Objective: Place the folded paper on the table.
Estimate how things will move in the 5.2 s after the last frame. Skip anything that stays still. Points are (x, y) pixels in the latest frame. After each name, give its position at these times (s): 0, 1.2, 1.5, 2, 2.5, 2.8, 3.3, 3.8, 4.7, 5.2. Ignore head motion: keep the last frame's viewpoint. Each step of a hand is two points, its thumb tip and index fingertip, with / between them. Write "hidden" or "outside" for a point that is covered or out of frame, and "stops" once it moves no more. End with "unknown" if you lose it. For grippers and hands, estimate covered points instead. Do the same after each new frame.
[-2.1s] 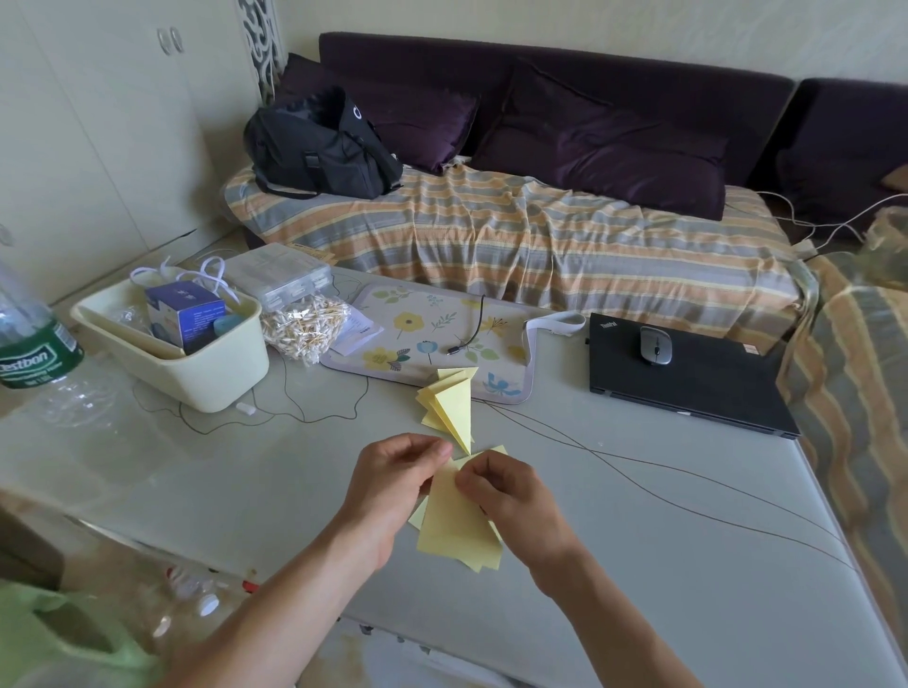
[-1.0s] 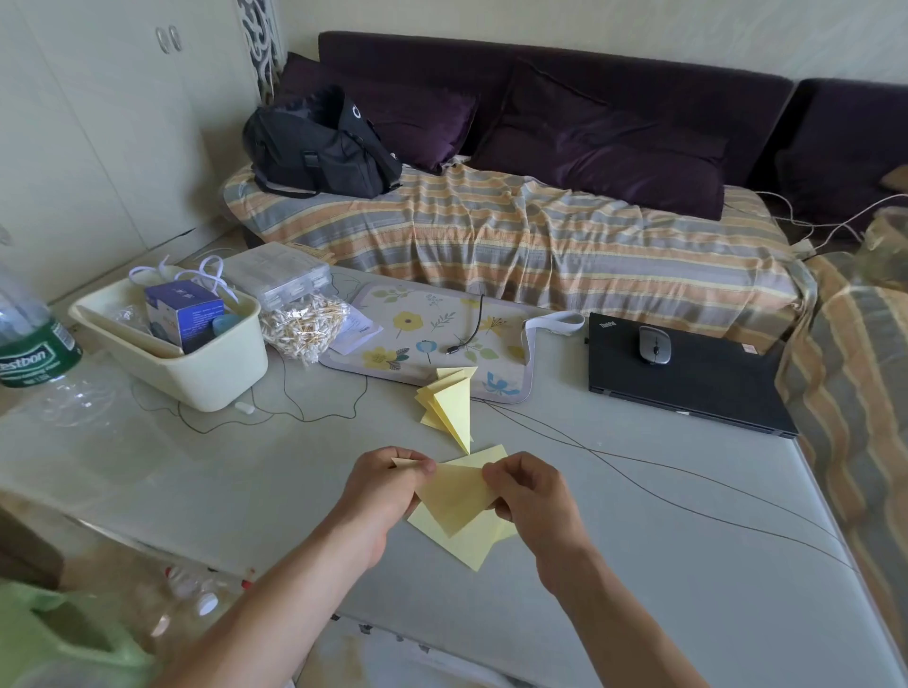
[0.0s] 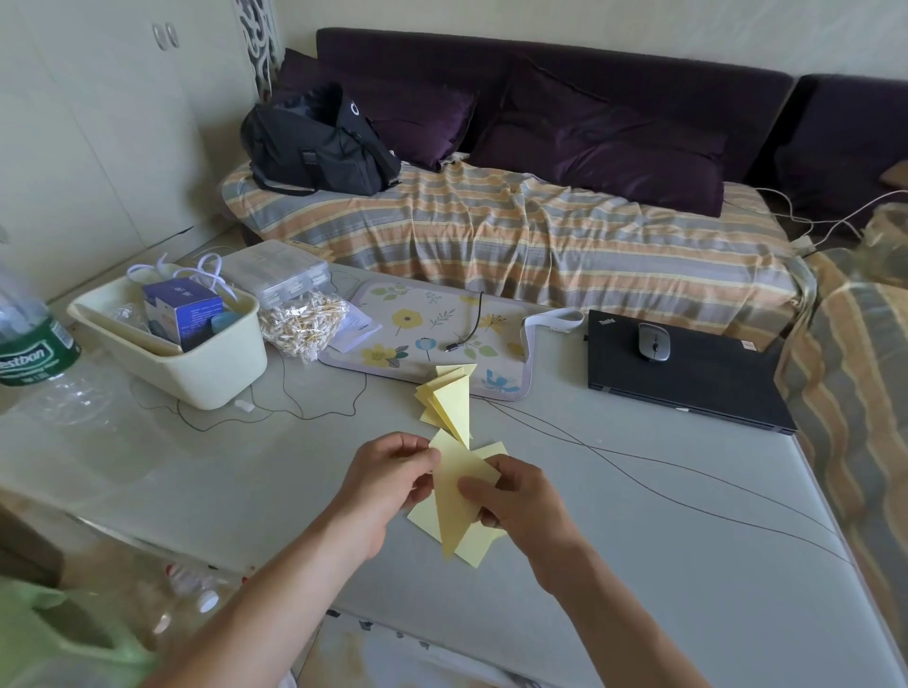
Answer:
yellow paper folded into a triangle: (457, 489) (470, 485) (458, 493) (466, 489) (463, 493) (451, 498) (467, 487) (479, 499) (463, 484) (440, 498)
left hand: (434, 458)/(434, 459) (447, 432)/(453, 453) (444, 455)/(444, 453) (467, 481)/(461, 483) (465, 463)/(462, 474) (451, 455)/(447, 471) (460, 464)/(452, 495) (477, 480)/(463, 503) (457, 455)/(442, 489) (450, 444)/(424, 474)
right hand: (465, 485)/(467, 485) (491, 469)/(465, 453) (495, 467)/(465, 448) (475, 461)/(468, 473) (467, 469)/(463, 487) (458, 470)/(456, 483) (475, 461)/(471, 476) (484, 452)/(483, 477) (468, 462)/(464, 483) (456, 479)/(461, 498)

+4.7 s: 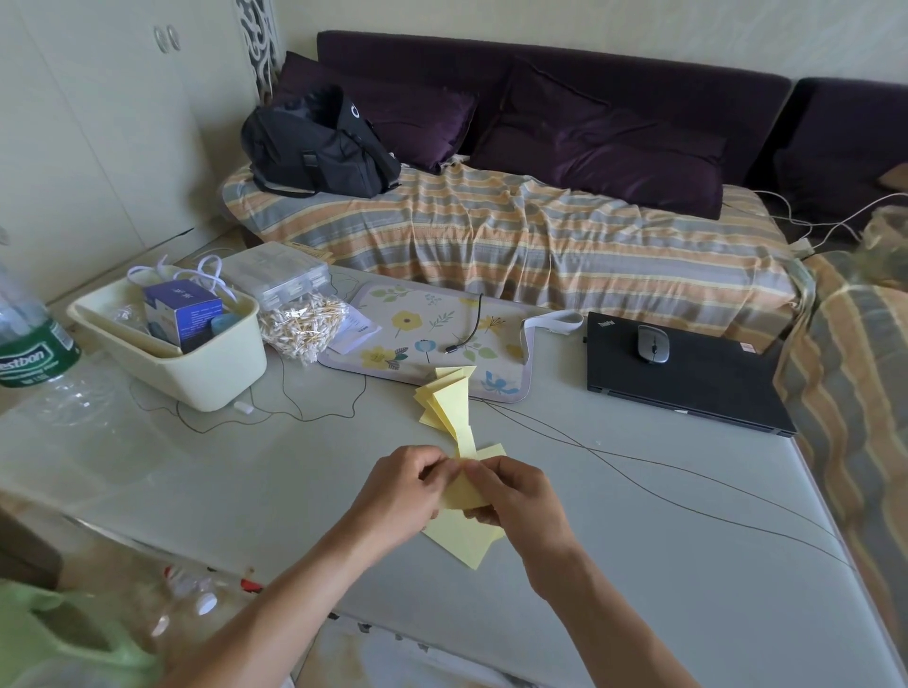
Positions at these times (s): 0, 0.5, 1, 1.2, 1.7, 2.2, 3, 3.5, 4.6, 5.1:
yellow paper folded into a triangle: (463, 487) (439, 500) (449, 509) (449, 512) (455, 522) (454, 519) (438, 490) (470, 511) (468, 519) (455, 502)
left hand: (456, 457)/(442, 491) (449, 446)/(423, 476) (464, 451)/(462, 468) (462, 450)/(462, 465) (461, 461)/(461, 473) (459, 454)/(459, 468) (430, 432)/(433, 445) (461, 462)/(453, 465) (459, 465)/(462, 476) (443, 440)/(443, 461)
right hand: (468, 464)/(463, 485) (455, 481)/(460, 500) (462, 465)/(463, 490) (461, 469)/(459, 488) (464, 479)/(462, 491) (464, 471)/(462, 488) (471, 483)/(464, 493) (471, 464)/(473, 476) (462, 470)/(468, 488) (467, 471)/(465, 489)

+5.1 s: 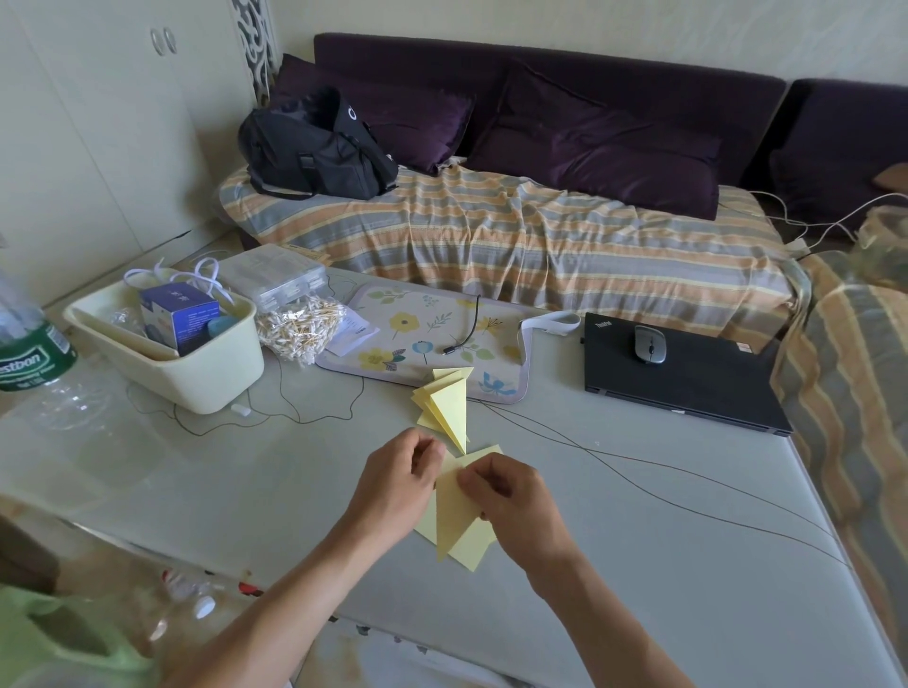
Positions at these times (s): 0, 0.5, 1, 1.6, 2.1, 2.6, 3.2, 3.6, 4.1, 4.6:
yellow paper folded into a triangle: (453, 504) (448, 494) (451, 488) (457, 505) (456, 507) (461, 513) (465, 513) (460, 528) (458, 544) (460, 532)
left hand: (440, 441)/(440, 462) (433, 438)/(429, 461) (451, 456)/(444, 442) (463, 463)/(442, 465) (465, 473)/(449, 480) (473, 473)/(459, 473) (480, 496)/(462, 483) (454, 477)/(457, 482) (443, 481)/(451, 489) (434, 472)/(447, 484)
right hand: (464, 472)/(462, 490) (475, 473)/(466, 485) (476, 475)/(465, 477) (478, 471)/(463, 489) (471, 473)/(462, 486) (477, 475)/(468, 485) (478, 479)/(472, 499) (472, 485)/(466, 494) (473, 489)/(473, 492) (467, 483)/(455, 484)

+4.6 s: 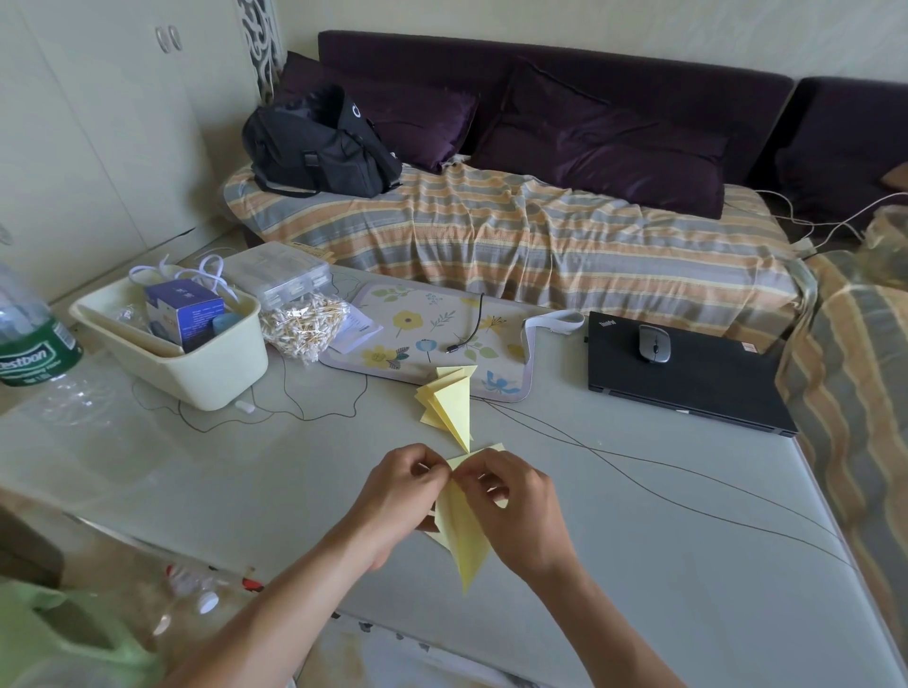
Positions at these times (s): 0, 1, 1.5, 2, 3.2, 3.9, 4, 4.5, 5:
yellow paper folded into a triangle: (464, 531) (469, 523) (448, 506) (453, 513) (464, 517) (461, 508) (460, 507) (456, 515) (468, 521)
left hand: (438, 470)/(451, 482) (457, 477)/(452, 476) (449, 461)/(453, 468) (447, 456)/(447, 470) (432, 473)/(438, 482) (441, 465)/(434, 475) (438, 464)/(431, 476) (436, 490)/(436, 484) (453, 490)/(452, 499)
right hand: (470, 481)/(459, 482) (472, 476)/(460, 482) (472, 482)/(463, 492) (466, 480)/(465, 495) (472, 487)/(470, 497) (483, 480)/(480, 492) (478, 481)/(477, 492) (469, 485)/(470, 479) (470, 486)/(469, 494)

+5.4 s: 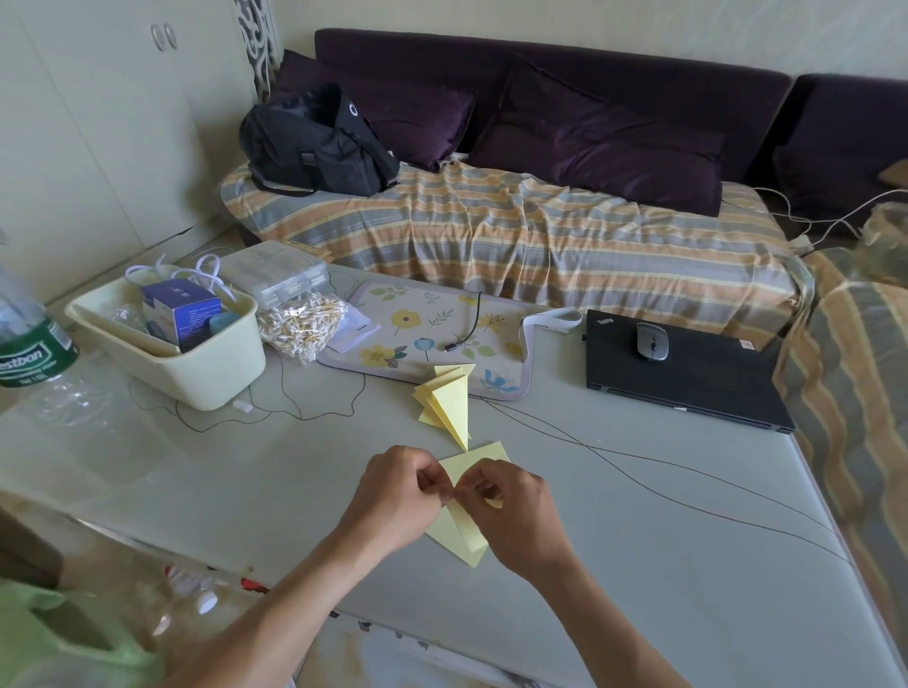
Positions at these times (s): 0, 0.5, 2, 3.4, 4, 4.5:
yellow paper folded into a triangle: (464, 519) (455, 519) (439, 473) (462, 415) stops
stack of yellow paper squares: (450, 532) (450, 532) (450, 532) (450, 532) (436, 519) (479, 545)
left hand: (440, 491)/(448, 499) (449, 493)/(450, 494) (408, 446)/(408, 456) (398, 484)/(402, 477) (407, 494)/(409, 481) (406, 493)/(407, 500)
right hand: (462, 487)/(462, 494) (463, 488)/(464, 498) (480, 498)/(473, 501) (436, 526)/(471, 490) (443, 519)/(462, 492) (467, 490)/(471, 488)

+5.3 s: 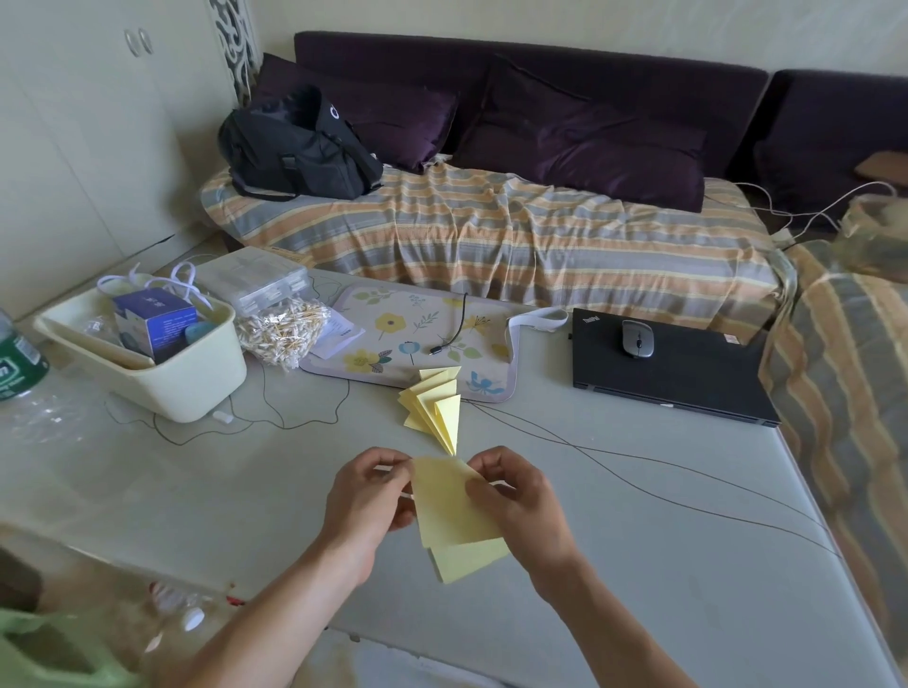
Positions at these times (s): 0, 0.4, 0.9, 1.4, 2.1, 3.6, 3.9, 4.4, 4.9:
left hand: (406, 467)/(412, 470) (403, 469)/(408, 471) (410, 443)/(424, 478) (421, 475)/(429, 482) (428, 480)/(422, 487) (436, 465)/(456, 459) (436, 464)/(456, 459) (441, 468)/(452, 457) (441, 466)/(445, 458)
right hand: (476, 481)/(466, 478) (479, 473)/(466, 472) (460, 488)/(443, 477) (463, 500)/(455, 489) (471, 491)/(450, 464) (466, 463)/(463, 474) (472, 459)/(467, 473) (471, 464)/(466, 476) (476, 465)/(469, 476)

